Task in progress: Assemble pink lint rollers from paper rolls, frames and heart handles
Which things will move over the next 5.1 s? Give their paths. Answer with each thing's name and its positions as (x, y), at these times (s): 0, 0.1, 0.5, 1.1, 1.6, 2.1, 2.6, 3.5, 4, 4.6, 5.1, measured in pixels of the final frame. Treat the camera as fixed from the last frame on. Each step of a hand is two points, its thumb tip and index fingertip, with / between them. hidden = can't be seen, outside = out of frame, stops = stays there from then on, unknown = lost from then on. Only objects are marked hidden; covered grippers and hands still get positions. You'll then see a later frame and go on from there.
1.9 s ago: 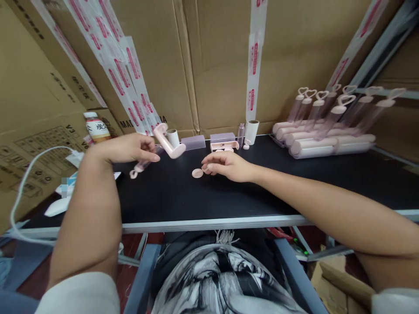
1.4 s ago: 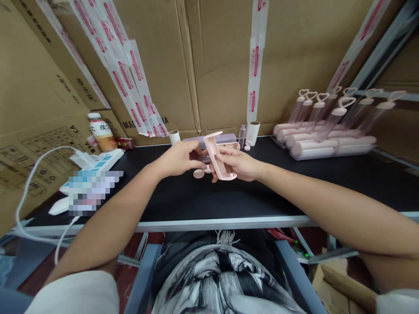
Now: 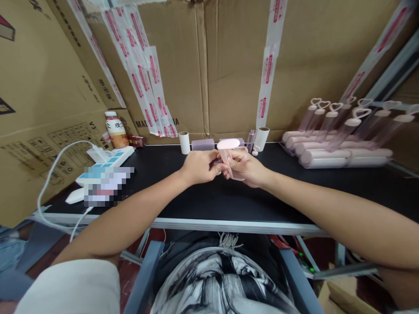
pink roller frame: (228, 158) (228, 158) (244, 136) (211, 140) (200, 152) (202, 152) (204, 152) hidden hidden (206, 153) (206, 153)
translucent purple handle tube: (217, 160) (216, 161) (201, 154) (205, 166) (193, 141) (209, 170) (209, 162) (217, 148) (220, 153) (238, 137) (209, 136)
pink heart-shaped handle cap: hidden hidden hidden hidden hidden (177, 170) (179, 161) hidden hidden (185, 143) (179, 156)
left hand: (227, 165)/(218, 163) (229, 164)/(218, 163) (211, 163)/(203, 159) (209, 175)/(211, 170) (195, 147)/(194, 146) (216, 175)/(214, 169) (217, 169)/(212, 167) (216, 154)/(215, 146) (219, 156)/(215, 157) (189, 149)/(189, 137) (184, 156)/(183, 154)
right hand: (225, 160)/(226, 168) (226, 160)/(225, 165) (238, 133)/(237, 136) (216, 142)/(215, 144) (204, 151)/(205, 150) (203, 153)/(199, 143) (207, 153)/(202, 143) (221, 144)/(228, 149) (222, 148)/(218, 152) (230, 142)/(231, 134) (203, 142)/(208, 140)

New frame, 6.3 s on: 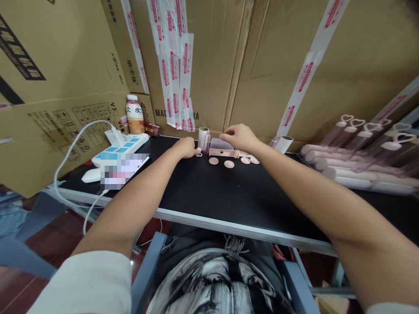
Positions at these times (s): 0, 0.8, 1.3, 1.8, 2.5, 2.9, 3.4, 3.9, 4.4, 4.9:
pink heart-shaped handle cap: (199, 153) (212, 151) stops
white paper roll: (203, 138) (203, 138) (203, 138) (203, 138) (203, 138) (203, 138) (200, 136) (197, 137) (189, 117) (247, 144)
left hand: (200, 153)/(194, 150) (208, 140)/(202, 144) (230, 164)/(225, 165) (231, 170)/(228, 170) (232, 170)/(228, 171) (202, 137)/(207, 134) (196, 139)/(198, 128) (193, 135)/(192, 132) (190, 117)/(187, 115) (237, 150)/(235, 151)
right hand: (221, 137)/(223, 138) (265, 157)/(264, 160) (256, 176)/(251, 171) (256, 176)/(250, 171) (255, 177)/(250, 171) (255, 179)/(248, 173) (253, 181)/(246, 174) (254, 182)/(246, 174) (254, 182)/(246, 174) (253, 165)/(253, 149)

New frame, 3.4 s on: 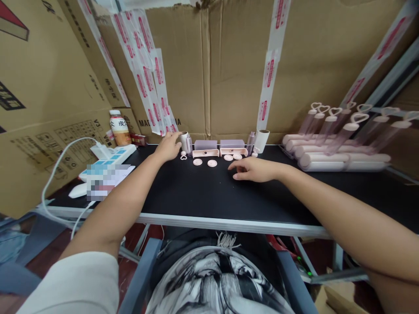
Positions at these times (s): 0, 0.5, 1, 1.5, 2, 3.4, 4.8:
white paper roll: (184, 141) (181, 142) (168, 125) (219, 143) (227, 157) (226, 167) (227, 164)
round pink end cap: (198, 162) (198, 162) (198, 162) hidden hidden hidden (214, 160)
left hand: (180, 144)/(181, 134) (177, 141)/(176, 138) (168, 125)/(165, 123) (210, 150)/(209, 151) (215, 163)/(218, 146) (210, 167)/(205, 164) (215, 163)/(204, 169)
right hand: (233, 178)/(229, 171) (234, 178)/(229, 171) (234, 178)/(229, 171) (229, 162)/(229, 147) (226, 164)/(223, 153) (227, 174)/(222, 165) (226, 171)/(223, 162)

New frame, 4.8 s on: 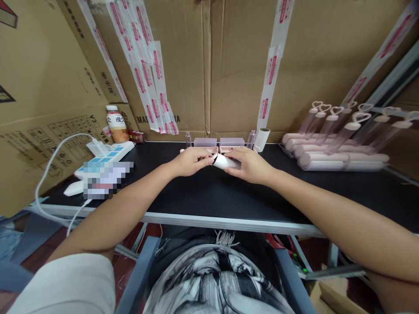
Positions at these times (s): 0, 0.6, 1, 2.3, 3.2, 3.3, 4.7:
white paper roll: (227, 162) (226, 163) (227, 164) (226, 166) (229, 161) (232, 158) (242, 168)
round pink end cap: (214, 158) (215, 159) (214, 162) (214, 164) (220, 157) (223, 155) (236, 155)
round pink end cap: (212, 161) (212, 161) (212, 161) (212, 161) (212, 161) (212, 161) (206, 169)
left hand: (215, 161)/(204, 167) (215, 164)/(206, 168) (215, 168)/(209, 167) (214, 172)/(210, 171) (209, 157)/(213, 159) (207, 158)/(213, 159) (211, 176)/(210, 170)
right hand: (226, 169)/(223, 161) (226, 170)/(223, 162) (226, 171)/(222, 162) (226, 174)/(221, 166) (230, 167)/(222, 152) (232, 164)/(225, 150) (234, 161)/(233, 155)

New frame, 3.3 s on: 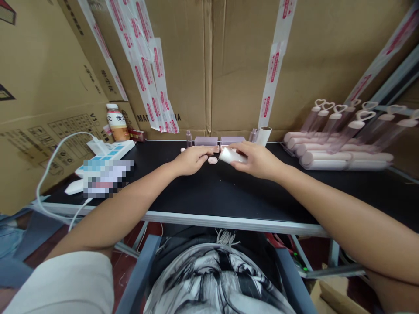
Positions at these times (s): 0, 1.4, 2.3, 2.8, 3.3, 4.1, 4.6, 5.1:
white paper roll: (233, 157) (243, 167) (226, 158) (225, 159) (225, 158) (227, 153) (237, 138) (237, 138)
round pink end cap: (224, 154) (237, 154) (240, 149) (239, 151) (239, 150) (242, 147) (255, 138) (255, 137)
round pink end cap: (213, 160) (207, 168) (211, 166) (210, 166) (211, 164) (211, 156) (220, 137) (220, 138)
left hand: (208, 157)/(214, 157) (212, 174)/(211, 169) (217, 177)/(217, 154) (217, 176)/(218, 151) (216, 175)/(217, 151) (217, 167)/(212, 147) (211, 150)/(203, 132) (224, 172)/(222, 136)
right hand: (233, 163)/(226, 148) (235, 159)/(234, 154) (232, 150)/(247, 152) (229, 153)/(245, 155) (231, 153)/(245, 154) (235, 148)/(247, 151) (247, 132)/(256, 139) (246, 133)/(255, 138)

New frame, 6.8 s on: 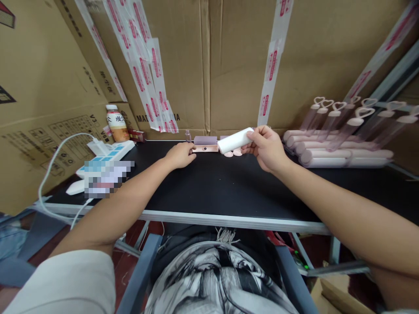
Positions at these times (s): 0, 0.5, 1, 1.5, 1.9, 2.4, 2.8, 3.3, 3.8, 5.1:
pink roller frame: (205, 148) (205, 148) (205, 148) (205, 148) (208, 150) (209, 155) (208, 156) (208, 155) (208, 160) (212, 145)
white paper roll: (236, 140) (234, 145) (232, 159) (230, 161) (230, 162) (229, 162) (229, 162) (229, 163) (226, 164) (224, 155)
round pink end cap: (251, 134) (249, 137) (237, 146) (237, 148) (236, 149) (236, 150) (235, 150) (231, 151) (231, 158) (226, 137)
left hand: (194, 156)/(196, 150) (195, 157)/(197, 147) (195, 157)/(198, 148) (196, 158)/(196, 148) (197, 156)/(197, 152) (200, 154)/(194, 158) (200, 147)/(199, 150) (200, 150)/(201, 149) (201, 157)/(198, 160) (212, 156)/(216, 137)
right hand: (245, 132)/(256, 136) (241, 136)/(252, 138) (232, 152)/(240, 148) (231, 154)/(238, 149) (231, 155)/(238, 151) (231, 155)/(237, 151) (231, 156)/(236, 151) (231, 155)/(232, 154) (227, 159)/(226, 159) (218, 174)/(220, 143)

